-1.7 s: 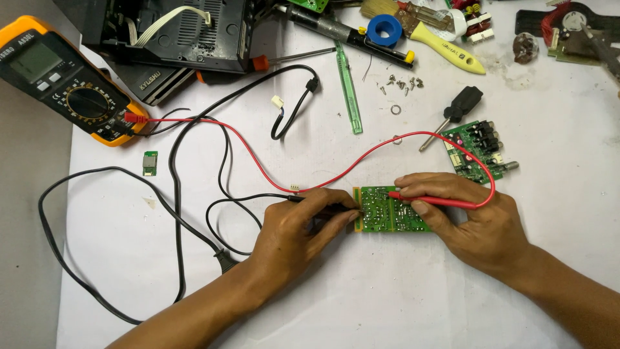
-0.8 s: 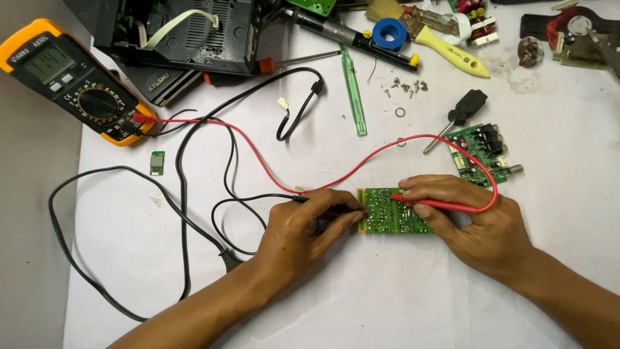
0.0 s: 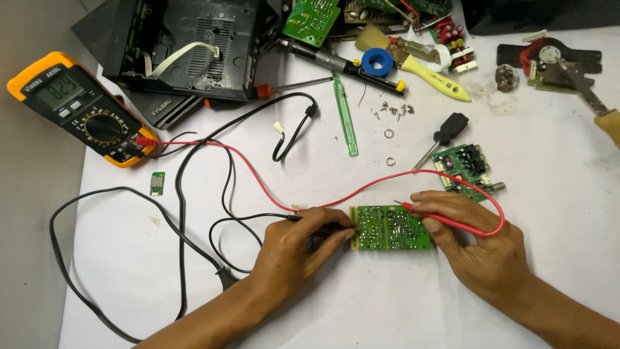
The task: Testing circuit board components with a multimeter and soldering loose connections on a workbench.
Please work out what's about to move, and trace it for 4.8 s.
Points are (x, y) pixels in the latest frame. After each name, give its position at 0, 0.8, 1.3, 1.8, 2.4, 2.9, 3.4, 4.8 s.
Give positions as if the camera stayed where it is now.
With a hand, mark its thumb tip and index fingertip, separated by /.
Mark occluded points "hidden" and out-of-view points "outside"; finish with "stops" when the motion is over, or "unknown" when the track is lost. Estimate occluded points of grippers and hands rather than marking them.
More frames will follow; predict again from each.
red multimeter probe: (442, 220) (443, 219) (440, 215) (442, 219) (442, 211) (442, 211) (446, 204) (437, 214)
black multimeter probe: (325, 226) (331, 233) (318, 224) (319, 222) (308, 221) stops
left hand: (349, 234)/(348, 224) (348, 236)/(349, 225) (341, 231)/(340, 211) (342, 228)/(342, 210) (261, 256)/(260, 198) (159, 282)/(165, 224) (174, 203)/(180, 183) outside
right hand: (428, 219)/(415, 207) (429, 223)/(413, 210) (429, 219)/(411, 208) (432, 221)/(416, 212) (432, 212)/(418, 209) (431, 212)/(419, 207) (436, 202)/(421, 197) (428, 216)/(413, 208)

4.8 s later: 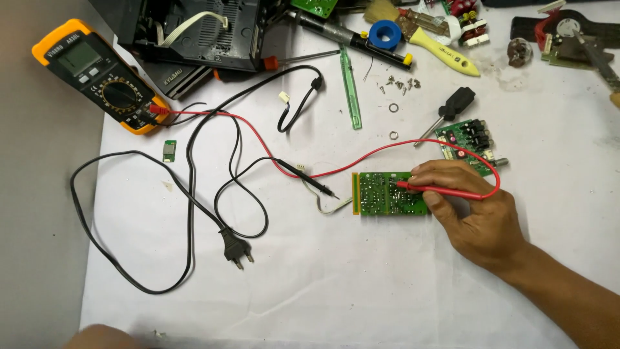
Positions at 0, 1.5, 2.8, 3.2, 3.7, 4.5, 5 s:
red multimeter probe: (438, 190) (429, 208) (435, 200) (435, 204) (436, 198) (441, 203) (428, 201)
black multimeter probe: (306, 177) (286, 170) (309, 185) (319, 185) (322, 181) (325, 192) (324, 195)
left hand: (339, 322)/(367, 297) (323, 182)/(319, 174) (337, 194)/(343, 183) (333, 193)/(348, 178) (340, 187)/(353, 173) (346, 206)/(353, 189) (346, 206)/(351, 193)
right hand: (429, 192)/(415, 184) (418, 211)/(405, 200) (427, 204)/(409, 193) (425, 206)/(407, 194) (423, 202)/(411, 192) (425, 204)/(419, 193) (412, 204)/(408, 192)

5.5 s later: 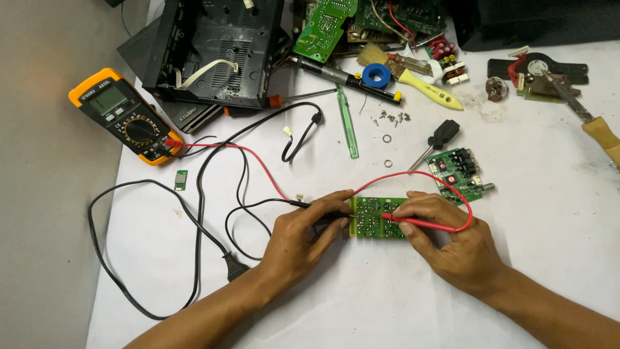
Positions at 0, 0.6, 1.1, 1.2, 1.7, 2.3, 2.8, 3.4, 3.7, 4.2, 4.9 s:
red multimeter probe: (418, 223) (413, 224) (407, 226) (407, 225) (407, 227) (406, 225) (406, 225) (413, 226) stops
right hand: (402, 225)/(397, 216) (398, 226)/(393, 216) (392, 228)/(387, 218) (392, 228)/(387, 217) (393, 228)/(387, 218) (394, 228)/(385, 217) (392, 227)/(384, 217) (398, 226)/(392, 219) stops

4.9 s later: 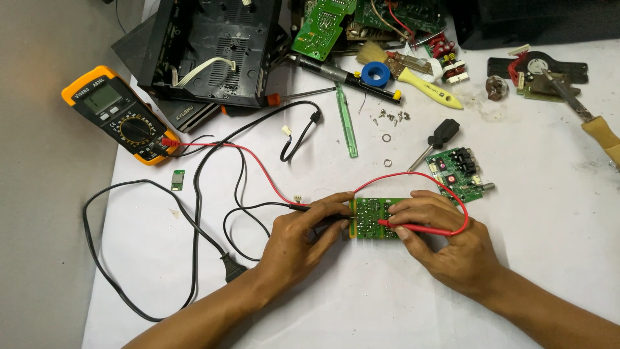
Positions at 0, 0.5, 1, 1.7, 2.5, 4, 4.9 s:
red multimeter probe: (415, 228) (416, 230) (414, 230) (412, 232) (457, 220) (467, 236) (467, 236)
black multimeter probe: (324, 215) (323, 214) (324, 214) (323, 214) (324, 215) (282, 177) (282, 177)
wooden-handled soldering iron: (597, 128) (597, 128) (597, 128) (597, 128) (597, 128) (554, 110) (556, 128)
left hand: (344, 224)/(349, 212) (344, 223)/(349, 211) (344, 223)/(349, 211) (343, 224)/(349, 210) (344, 226)/(351, 213) (271, 205)/(272, 159) (559, 171)/(532, 150)
right hand: (398, 228)/(391, 220) (398, 230)/(391, 223) (396, 230)/(389, 223) (395, 234)/(387, 229) (444, 215)/(444, 240) (566, 151)/(576, 127) (533, 186)/(571, 163)

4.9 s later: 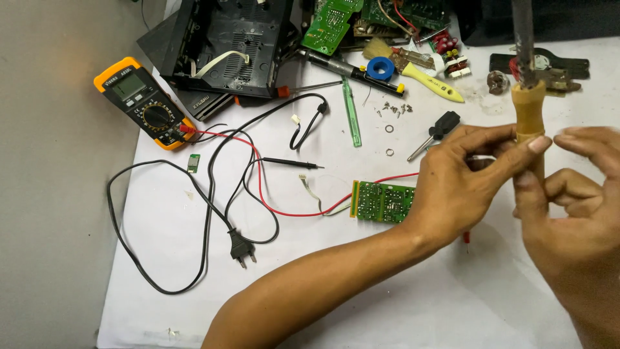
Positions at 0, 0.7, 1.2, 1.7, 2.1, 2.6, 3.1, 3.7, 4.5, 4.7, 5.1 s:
green circuit board with yellow edge: (384, 203) (384, 203) (381, 205) (389, 187) stops
wooden-handled soldering iron: (529, 105) (525, 139) outside (601, 121) (484, 195) (478, 206) (472, 211) (469, 207) stops
left hand: (536, 147)/(521, 134) (552, 176)/(555, 171) (365, 235)/(368, 180) (367, 211)/(359, 164) (366, 212)/(356, 160) (364, 209)/(348, 158) (363, 207)/(348, 159) (364, 209)/(350, 159) (364, 209)/(355, 163) stops
right hand: (523, 169)/(557, 147) (598, 167)/(570, 147) outside (615, 135)/(577, 143) (507, 195)/(506, 197) (498, 215)/(504, 210) (489, 213)/(498, 213) (485, 208)/(495, 210) (492, 203)/(502, 211) (489, 204)/(499, 209) (487, 203)/(495, 209)

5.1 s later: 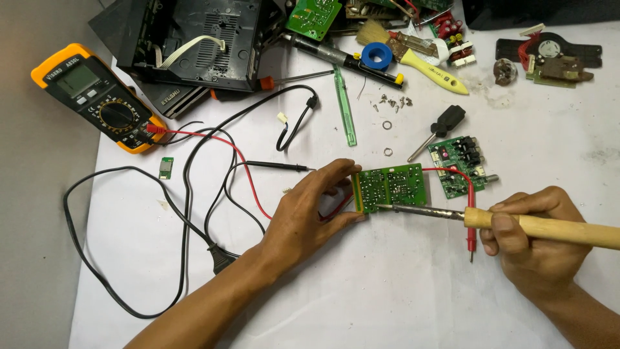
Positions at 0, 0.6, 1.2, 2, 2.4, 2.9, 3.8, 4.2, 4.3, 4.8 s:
wooden-handled soldering iron: (483, 219) (487, 213) (488, 212) (491, 213) (491, 212) (492, 211) (497, 196) (508, 196) stops
right hand: (499, 209)/(506, 214) (503, 204)/(511, 209) (505, 203)/(511, 208) (508, 203)/(514, 208) (510, 201)/(520, 207) (509, 201)/(520, 206) (525, 186)/(523, 193) (538, 182)/(538, 194) (538, 181)/(537, 194) (542, 178)/(540, 192)

